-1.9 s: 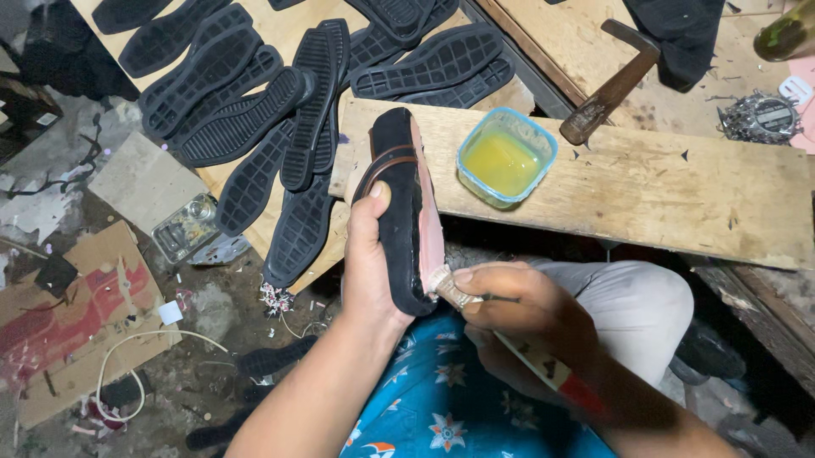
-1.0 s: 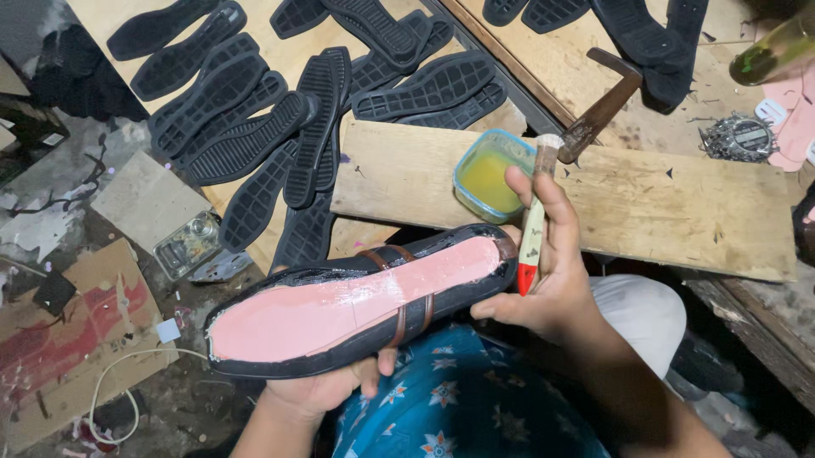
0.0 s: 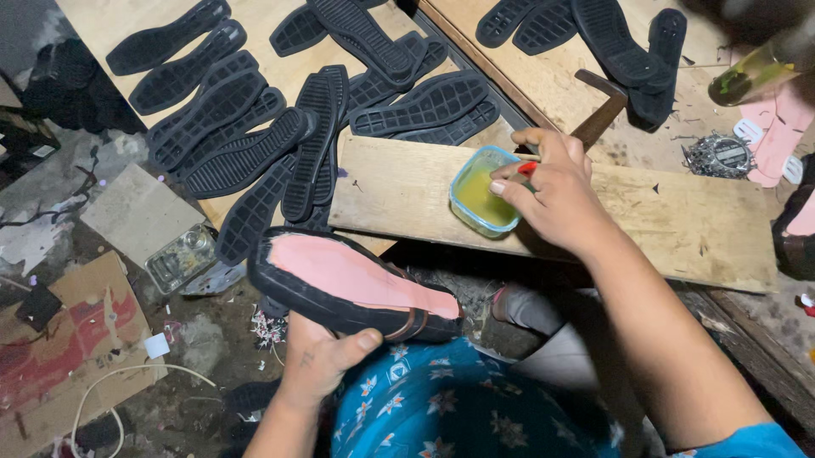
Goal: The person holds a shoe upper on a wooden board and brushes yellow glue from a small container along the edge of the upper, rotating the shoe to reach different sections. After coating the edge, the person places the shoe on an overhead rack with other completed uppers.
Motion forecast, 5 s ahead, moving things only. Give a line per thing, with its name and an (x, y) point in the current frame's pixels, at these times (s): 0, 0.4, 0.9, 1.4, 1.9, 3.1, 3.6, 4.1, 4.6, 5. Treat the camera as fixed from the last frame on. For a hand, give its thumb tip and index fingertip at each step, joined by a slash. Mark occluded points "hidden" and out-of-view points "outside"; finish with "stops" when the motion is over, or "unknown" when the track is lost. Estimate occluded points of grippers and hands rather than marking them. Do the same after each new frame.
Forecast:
black shoe upper with pink bottom and brown strap: (353, 288) (388, 292) (436, 291) (446, 301) (447, 304) (447, 301) (443, 298) (443, 296) stops
glue brush with cream and red handle: (512, 172) (544, 194) (583, 250) (575, 320) (577, 308) (570, 318) (559, 329) (561, 329) (551, 334) (550, 340)
left hand: (374, 335)/(364, 279) (414, 344)/(384, 267) (454, 348)/(413, 235) (463, 355)/(431, 245) (460, 354)/(437, 257) (456, 357)/(442, 251) (456, 355)/(435, 248) (459, 352)/(430, 241) (460, 352)/(431, 239) (459, 349)/(427, 235)
right hand: (499, 191)/(500, 181) (534, 203)/(531, 190) (554, 257)/(534, 242) (523, 315)/(520, 293) (528, 300)/(524, 283) (519, 309)/(520, 287) (510, 316)/(510, 293) (512, 317)/(514, 295) (504, 320)/(505, 298) (501, 324)/(502, 301)

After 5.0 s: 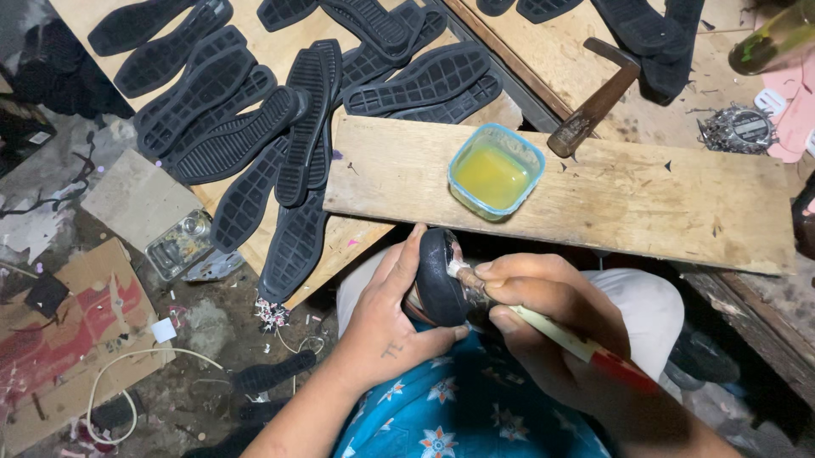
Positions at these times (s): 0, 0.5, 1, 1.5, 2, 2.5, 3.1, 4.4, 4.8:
black shoe upper with pink bottom and brown strap: (441, 277) (440, 275) (445, 277) (447, 270) (452, 261) (448, 262) (446, 261) (444, 259) (439, 254)
glue brush with cream and red handle: (551, 329) (543, 332) (562, 266) (569, 278) (555, 271) (539, 273) (536, 281) (534, 279) (537, 290)
left hand: (459, 336)/(424, 219) (463, 336)/(420, 216) (465, 341)/(426, 218) (467, 334)/(419, 197) (469, 321)/(412, 183) (468, 321)/(412, 187) (467, 315)/(408, 183) (466, 312)/(405, 179) (458, 306)/(400, 178)
right hand: (500, 313)/(501, 289) (494, 315)/(495, 292) (518, 271)/(510, 250) (519, 272)/(514, 248) (506, 256)/(507, 230) (496, 259)/(496, 231) (495, 271)/(490, 243) (495, 268)/(489, 242) (499, 281)/(492, 258)

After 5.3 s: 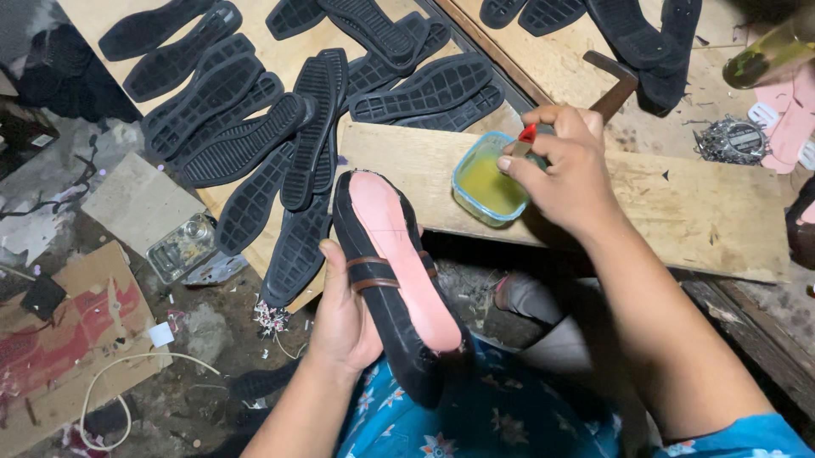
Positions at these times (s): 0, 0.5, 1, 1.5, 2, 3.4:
black shoe upper with pink bottom and brown strap: (397, 277) (379, 258) (435, 270) (445, 264) (451, 268) (442, 269)
glue brush with cream and red handle: (520, 149) (588, 184) (597, 196) (614, 189) (604, 184) (570, 214)
left hand: (323, 247)/(393, 227) (313, 272)/(387, 238) (405, 291)/(418, 227) (428, 299)/(428, 219) (436, 303)/(431, 223) (430, 286)/(426, 226)
right hand: (505, 168)/(515, 159) (551, 197)/(553, 183) (580, 196)/(566, 180) (573, 190)/(562, 173) (567, 185)/(562, 160) (534, 212)/(532, 190)

